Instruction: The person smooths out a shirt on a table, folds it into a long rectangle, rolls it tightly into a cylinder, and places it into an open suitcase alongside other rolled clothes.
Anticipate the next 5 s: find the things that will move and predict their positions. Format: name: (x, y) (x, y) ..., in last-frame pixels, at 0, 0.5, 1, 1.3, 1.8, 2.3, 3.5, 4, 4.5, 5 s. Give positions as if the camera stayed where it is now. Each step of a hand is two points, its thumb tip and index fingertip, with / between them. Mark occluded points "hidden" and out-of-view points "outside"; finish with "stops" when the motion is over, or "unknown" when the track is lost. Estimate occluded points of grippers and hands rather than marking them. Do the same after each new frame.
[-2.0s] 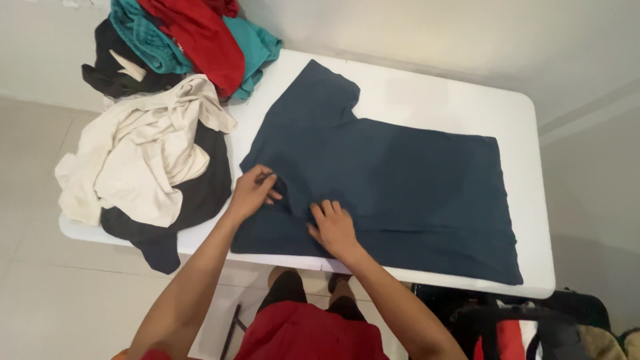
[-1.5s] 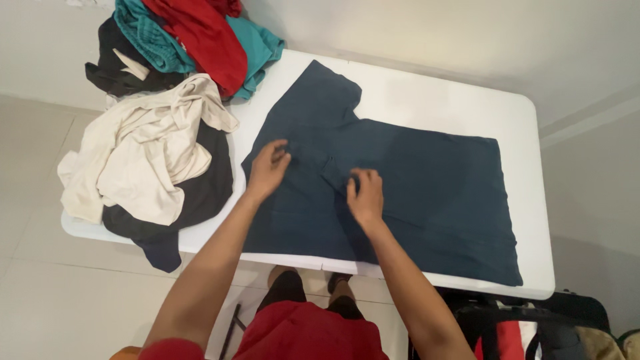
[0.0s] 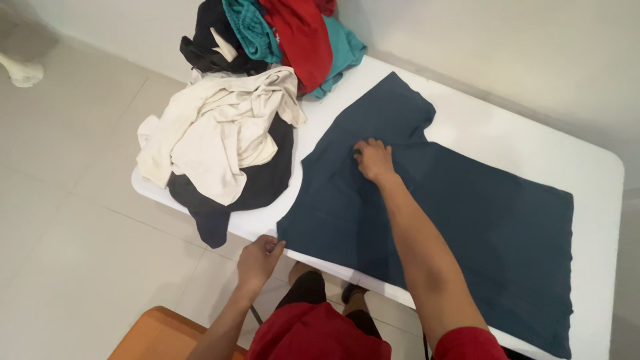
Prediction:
left hand: (282, 242)/(272, 243) (282, 239)/(271, 241) (343, 232)/(342, 217) (384, 238)/(396, 232) (421, 239)/(420, 231) (419, 278)/(430, 266) (453, 305)/(470, 286) (394, 264)/(401, 245) (335, 233)/(326, 204) (344, 225)/(340, 199)
right hand: (358, 154)/(358, 146) (363, 149)/(367, 137) (463, 226)/(461, 224) (559, 309)/(558, 288) (584, 307)/(585, 302) (556, 324)/(573, 342) (526, 285)/(553, 292) (545, 298)/(571, 308) (540, 306)/(570, 314) (554, 340)/(564, 350)

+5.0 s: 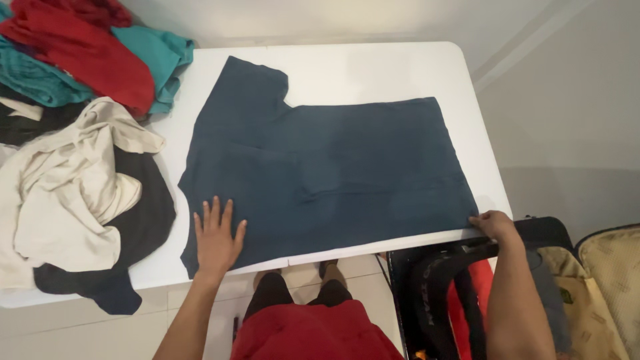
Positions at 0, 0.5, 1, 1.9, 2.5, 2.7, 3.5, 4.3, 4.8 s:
left hand: (244, 222)/(228, 201) (271, 220)/(258, 198) (254, 204)/(236, 184) (238, 191)/(215, 171) (260, 201)/(255, 187) (210, 197)/(214, 191) (254, 215)/(242, 196) (231, 208)/(201, 192) (216, 167)/(191, 152)
right hand: (467, 218)/(478, 221) (449, 210)/(461, 192) (429, 211)/(447, 188) (285, 165)/(289, 153) (256, 169)/(256, 161) (260, 202)/(256, 195) (288, 193)/(298, 189) (265, 222)/(268, 194) (266, 223)/(269, 193)

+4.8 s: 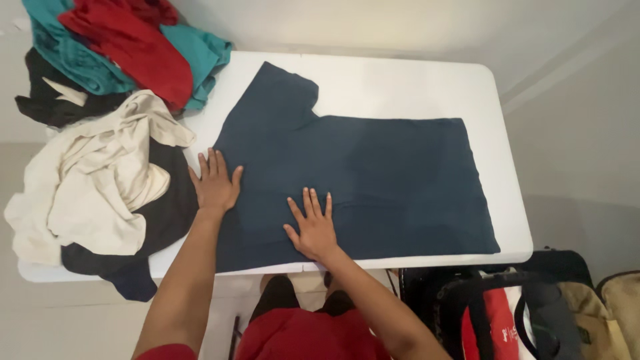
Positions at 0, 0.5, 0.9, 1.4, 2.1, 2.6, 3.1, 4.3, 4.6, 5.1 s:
dark blue T-shirt: (345, 184) (344, 182) (345, 180) (344, 177) (343, 176) (342, 172) (342, 160) (343, 179) (344, 184) (347, 184)
left hand: (239, 167)/(216, 150) (264, 133)/(250, 118) (262, 124)/(243, 107) (288, 110)/(279, 91) (239, 81)/(227, 79) (269, 115)/(256, 98) (277, 168)/(269, 148) (371, 255)/(376, 242) (416, 259)/(427, 236) (411, 259)/(421, 237)
right hand: (285, 226)/(290, 198) (419, 144)/(433, 128) (437, 136)/(452, 124) (437, 126)/(445, 111) (461, 122)/(463, 111) (430, 133)/(441, 117) (453, 167)/(468, 149) (458, 209)/(461, 201) (473, 206)/(474, 202) (452, 226)/(462, 227)

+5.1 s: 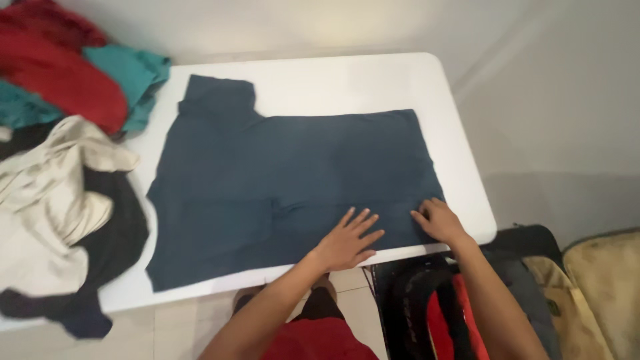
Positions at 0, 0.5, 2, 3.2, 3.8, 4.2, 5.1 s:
dark blue T-shirt: (298, 186) (294, 187) (304, 188) (297, 201) (300, 218) (305, 215) (313, 207)
left hand: (371, 252)/(378, 229) (162, 276)/(145, 279) (216, 114)/(206, 94) (166, 129)/(166, 103) (173, 241)/(186, 222) (153, 195)/(161, 178) (155, 165)/(165, 160)
right hand: (413, 214)/(423, 213) (417, 238)/(430, 235) (408, 121)/(394, 103) (430, 151)/(431, 144) (437, 194)/(434, 184) (434, 165)/(428, 154) (385, 145)/(383, 132)

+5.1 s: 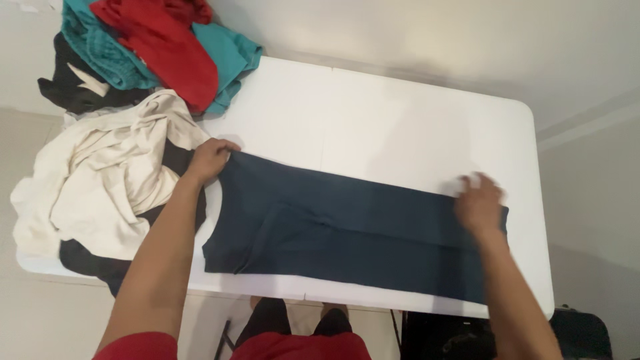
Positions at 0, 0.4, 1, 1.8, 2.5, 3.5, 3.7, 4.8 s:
left hand: (225, 151)/(235, 148) (234, 150)/(229, 149) (236, 155)/(237, 149) (270, 267)/(267, 247) (267, 293)/(270, 283) (234, 156)/(225, 157) (225, 154)/(222, 151) (296, 177)/(289, 159)
right hand: (460, 194)/(460, 181) (270, 245)/(251, 232) (281, 278)/(280, 273) (312, 252)/(294, 231) (321, 275)/(318, 268) (491, 206)/(498, 197) (492, 207)/(500, 202) (442, 202)/(461, 187)

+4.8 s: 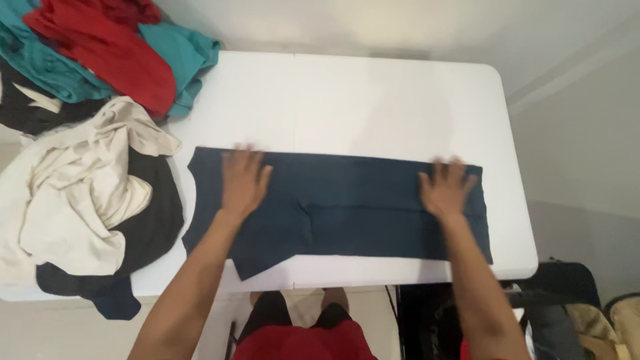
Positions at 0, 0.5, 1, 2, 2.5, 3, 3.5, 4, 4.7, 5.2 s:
left hand: (271, 171)/(261, 153) (329, 195)/(326, 165) (330, 216)/(335, 183) (339, 205)/(338, 202) (372, 187)/(369, 164) (376, 194)/(369, 162) (376, 194)/(369, 163) (337, 185)/(333, 161) (228, 163)/(211, 137) (308, 239)/(291, 192)
right hand: (421, 176)/(438, 159) (340, 181)/(352, 157) (466, 201)/(480, 197) (484, 203)/(497, 200) (475, 170)/(483, 178) (394, 178)/(401, 156) (452, 182)/(468, 164) (439, 184)/(455, 165) (443, 183)/(461, 165) (321, 218)/(311, 208)

